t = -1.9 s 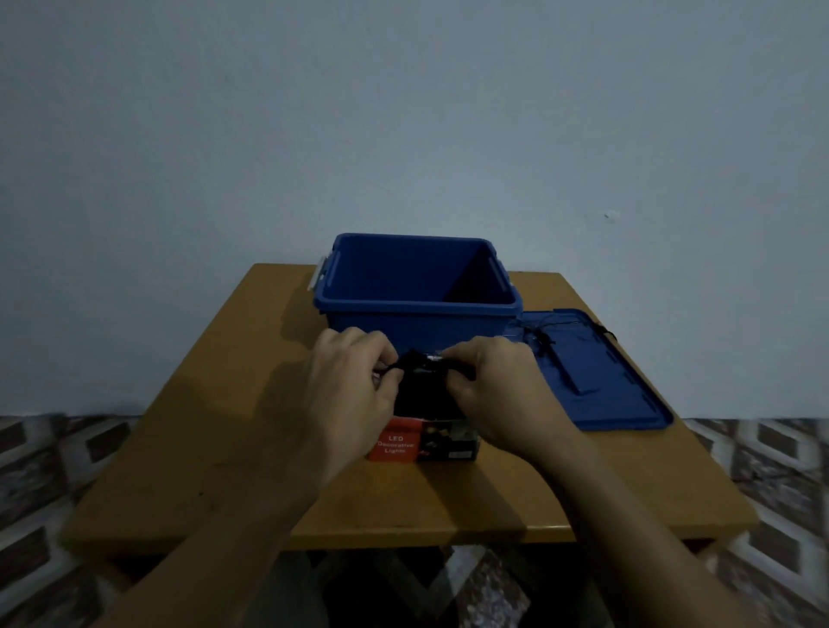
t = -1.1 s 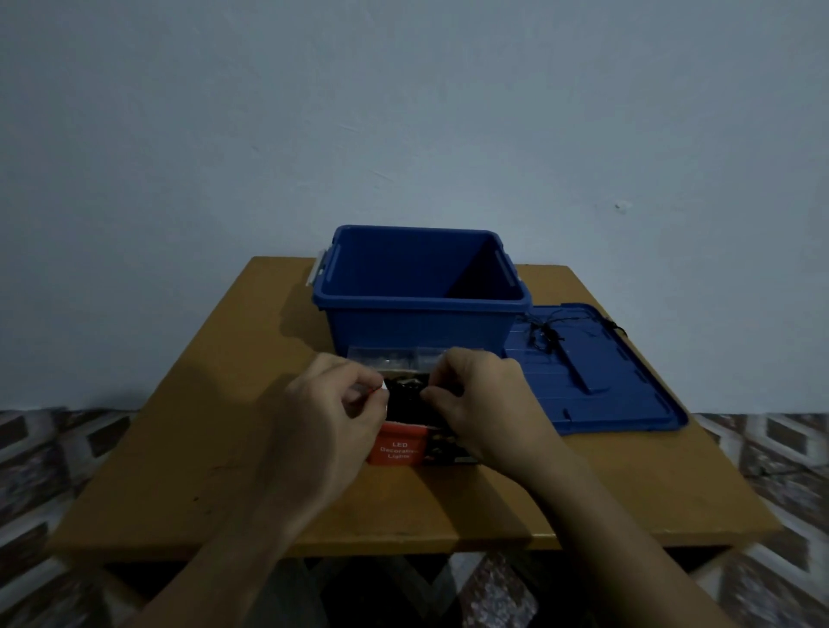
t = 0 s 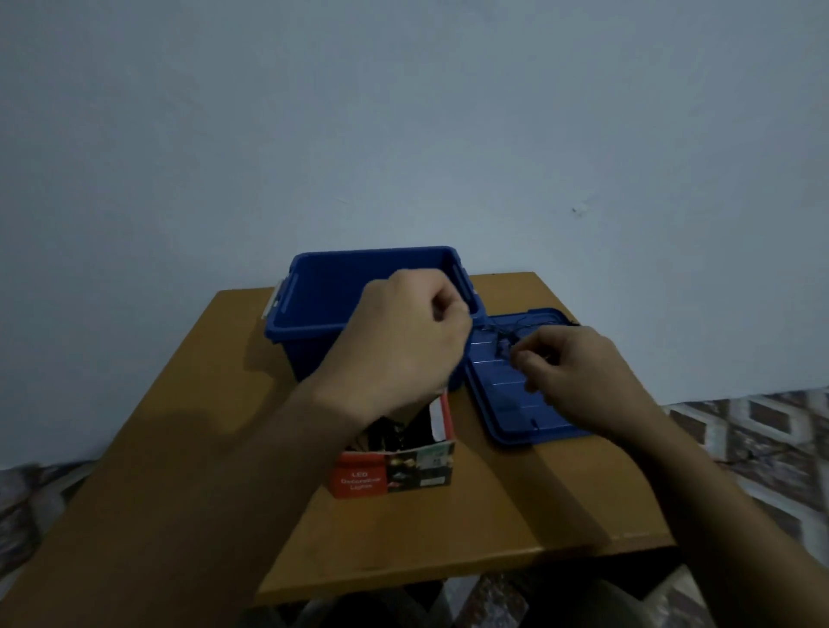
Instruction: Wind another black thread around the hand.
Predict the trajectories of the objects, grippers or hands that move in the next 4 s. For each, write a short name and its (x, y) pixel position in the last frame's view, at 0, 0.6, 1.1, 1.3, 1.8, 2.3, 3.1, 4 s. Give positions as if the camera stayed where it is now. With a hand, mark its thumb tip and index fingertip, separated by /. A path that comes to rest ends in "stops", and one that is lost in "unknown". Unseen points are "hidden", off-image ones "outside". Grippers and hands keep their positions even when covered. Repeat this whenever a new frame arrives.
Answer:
long black string-light wire: (506, 342) (535, 324) (552, 314) (569, 291) (543, 295) (423, 364) (268, 532) (241, 619)
left hand: (464, 297)/(470, 318) (528, 353)/(507, 334) (533, 350)/(528, 339) (552, 317)/(556, 321) (547, 296)/(570, 288) (401, 388)/(409, 507) (313, 553)/outside unknown
right hand: (522, 348)/(511, 357) (563, 330)/(545, 313) (568, 312)/(560, 321) (585, 283)/(588, 306) (649, 247)/(636, 271) unknown

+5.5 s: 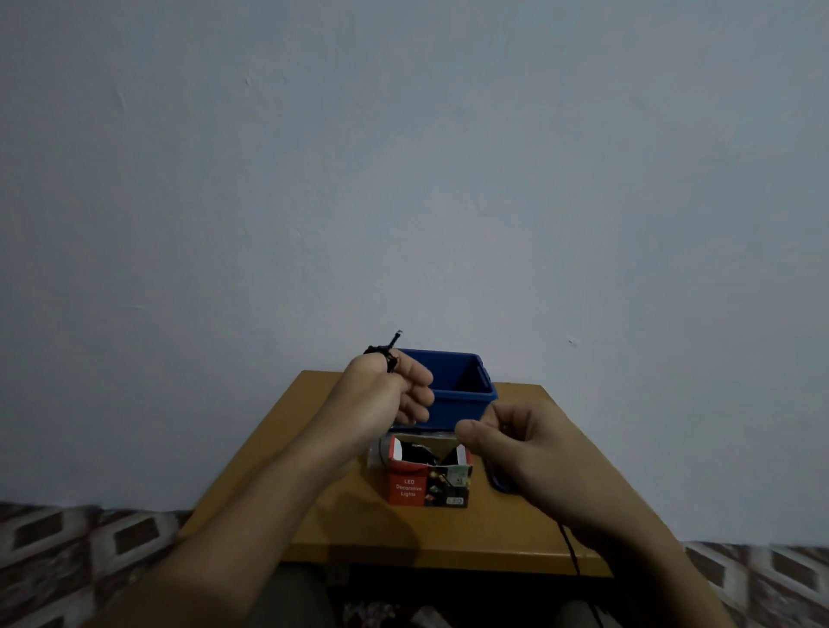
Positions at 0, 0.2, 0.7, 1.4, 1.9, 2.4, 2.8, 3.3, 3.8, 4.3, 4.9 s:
long black string-light wire: (385, 359) (380, 362) (422, 411) (445, 408) (447, 398) (436, 382) (420, 352) (402, 352) (424, 416) (427, 416) (428, 437)
left hand: (396, 382)/(427, 382) (381, 395)/(411, 393) (448, 351)/(421, 439) (465, 344)/(422, 433) (454, 330)/(488, 423) (448, 429)/(496, 373) (454, 399)/(478, 363) (448, 391)/(457, 347) (432, 400)/(470, 392) (455, 381)/(485, 415) (457, 396)/(471, 423)
right hand: (456, 418)/(480, 453) (462, 435)/(488, 476) (486, 335)/(492, 368) (484, 340)/(479, 367) (449, 416)/(439, 438) (445, 425)/(434, 455) (444, 420)/(447, 459) (438, 445)/(451, 479) (460, 447)/(487, 462) (457, 423)/(474, 430) (446, 418)/(465, 426)

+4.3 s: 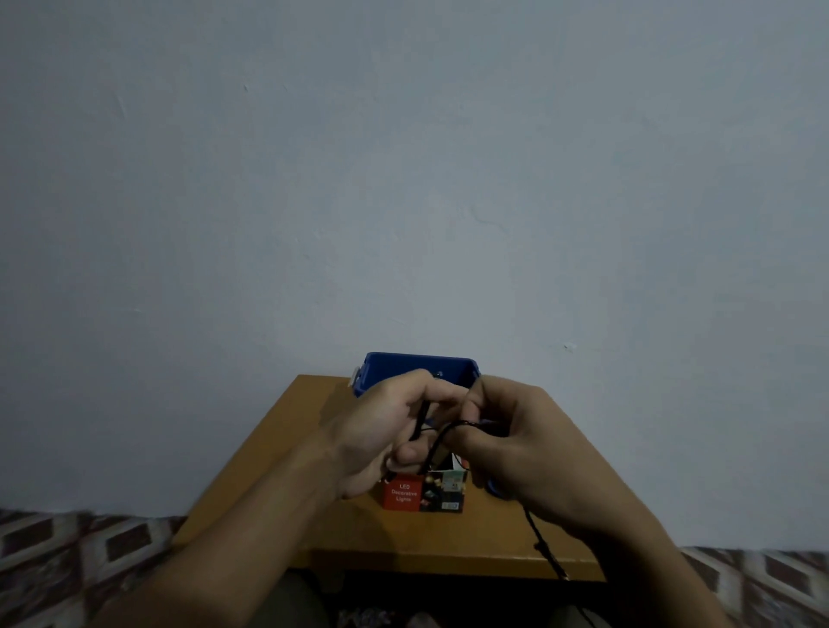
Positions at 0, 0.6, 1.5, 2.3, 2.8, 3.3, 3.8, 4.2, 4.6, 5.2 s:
long black string-light wire: (422, 421) (423, 442) (430, 436) (426, 404) (428, 408) (406, 405) (414, 385) (399, 395) (419, 441) (432, 438)
left hand: (450, 386)/(479, 420) (452, 401)/(466, 428) (484, 389)/(480, 496) (443, 359)/(519, 403) (455, 376)/(490, 355) (440, 365)/(468, 372) (405, 316)/(446, 338) (415, 336)/(463, 365) (469, 387)/(463, 457) (462, 362)/(432, 478)
right hand: (451, 428)/(468, 435) (441, 423)/(459, 431) (464, 391)/(466, 383) (449, 426)/(426, 425) (421, 465)/(409, 492) (419, 471)/(405, 498) (404, 484)/(400, 517) (455, 437)/(477, 488) (481, 395)/(499, 429) (471, 384)/(465, 402)

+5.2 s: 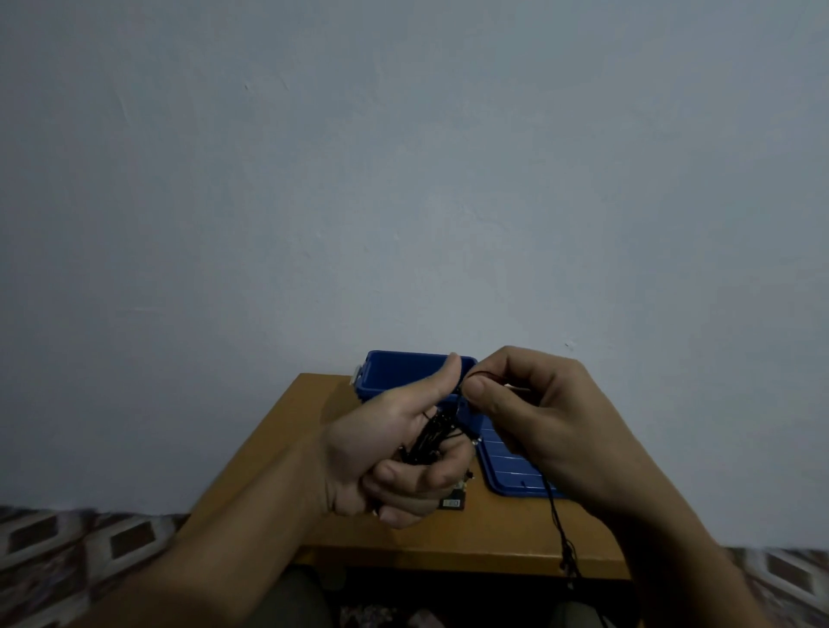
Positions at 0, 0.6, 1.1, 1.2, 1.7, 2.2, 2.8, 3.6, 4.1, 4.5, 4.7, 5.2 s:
long black string-light wire: (433, 435) (434, 436) (428, 394) (430, 392) (428, 392) (418, 374) (419, 383) (425, 419) (433, 416) (436, 428) (436, 396) (434, 368)
left hand: (463, 360)/(432, 475) (450, 361)/(497, 446) (405, 305)/(493, 363) (414, 308)/(497, 351) (447, 357)/(474, 335) (403, 301)/(446, 323) (403, 309)/(446, 338) (446, 329)/(470, 474) (473, 357)/(406, 440) (461, 361)/(497, 426) (443, 311)/(524, 385) (400, 286)/(482, 324)
right hand: (472, 381)/(465, 400) (469, 391)/(452, 389) (437, 446)/(430, 487) (437, 444)/(428, 481) (431, 442)/(425, 476) (431, 449)/(435, 486) (467, 416)/(498, 458) (468, 377)/(460, 389) (461, 384)/(452, 397) (466, 380)/(448, 414) (468, 401)/(447, 404) (439, 443)/(434, 473)

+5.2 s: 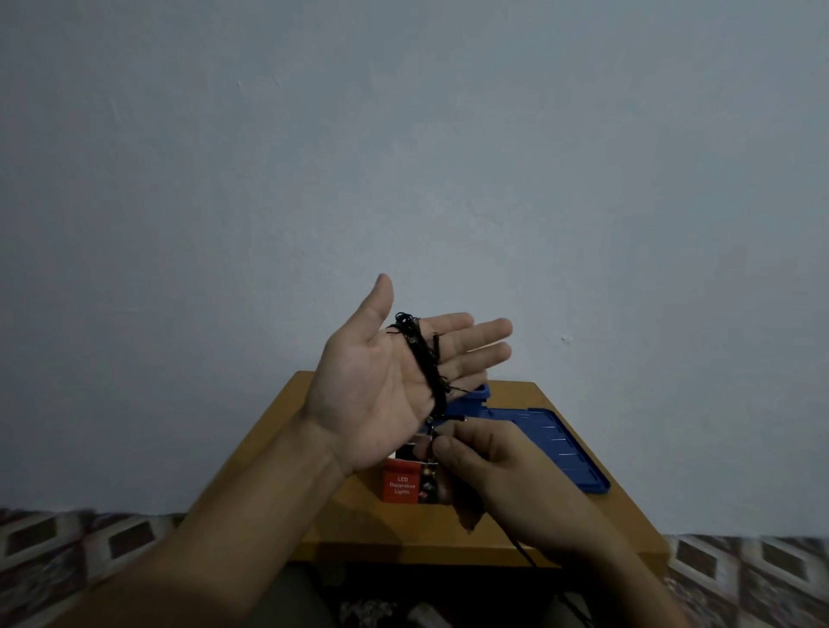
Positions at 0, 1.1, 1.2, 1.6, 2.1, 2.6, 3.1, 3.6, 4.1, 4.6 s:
long black string-light wire: (426, 363) (394, 345) (393, 342) (400, 350) (423, 402) (419, 416) (415, 405) (421, 385) (424, 370) (420, 353)
left hand: (390, 281)/(474, 318) (362, 270)/(397, 286) (359, 268)/(397, 283) (377, 279)/(417, 301) (435, 314)/(482, 404) (448, 320)/(471, 475) (463, 334)/(401, 429) (431, 313)/(467, 374) (410, 295)/(481, 340) (392, 281)/(460, 309)
right hand: (432, 437)/(428, 468) (451, 454)/(434, 456) (449, 442)/(441, 447) (453, 417)/(470, 459) (465, 371)/(484, 405) (470, 349)/(472, 371) (456, 373)/(453, 406) (435, 415)/(425, 441) (437, 432)/(435, 454) (436, 438)/(431, 450)

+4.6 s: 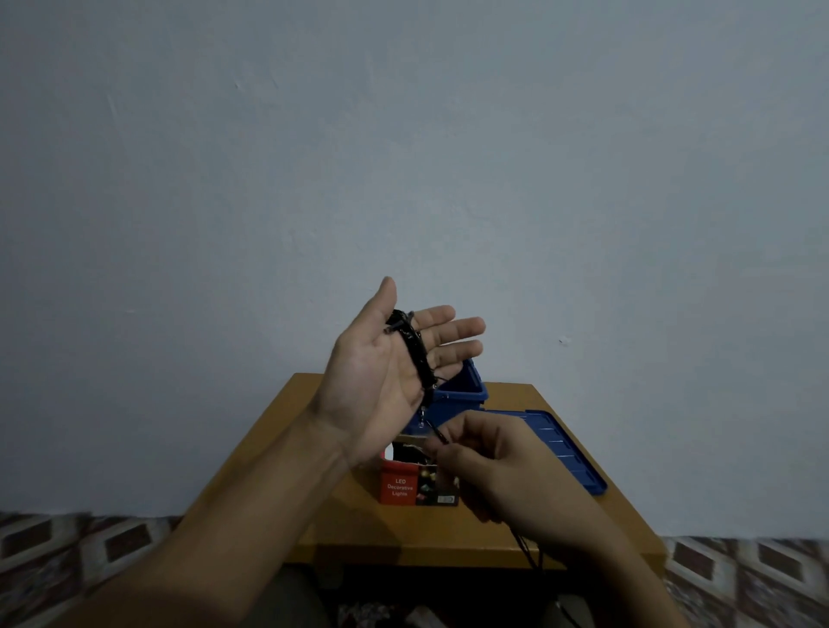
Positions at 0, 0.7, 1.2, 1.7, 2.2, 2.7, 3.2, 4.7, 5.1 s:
long black string-light wire: (417, 355) (417, 380) (414, 419) (419, 415) (412, 407) (412, 376) (411, 344) (414, 417) (417, 406)
left hand: (390, 283)/(458, 311) (405, 299)/(446, 347) (444, 331)/(468, 447) (453, 336)/(427, 475) (427, 318)/(429, 418) (394, 289)/(448, 368) (365, 265)/(428, 290) (435, 327)/(470, 435) (445, 329)/(420, 449)
right hand: (433, 439)/(428, 451) (459, 408)/(501, 440) (476, 377)/(480, 397) (462, 374)/(458, 397) (456, 392)/(444, 416) (447, 408)/(433, 418) (438, 425)/(425, 437) (460, 385)/(457, 398) (457, 376)/(444, 387)

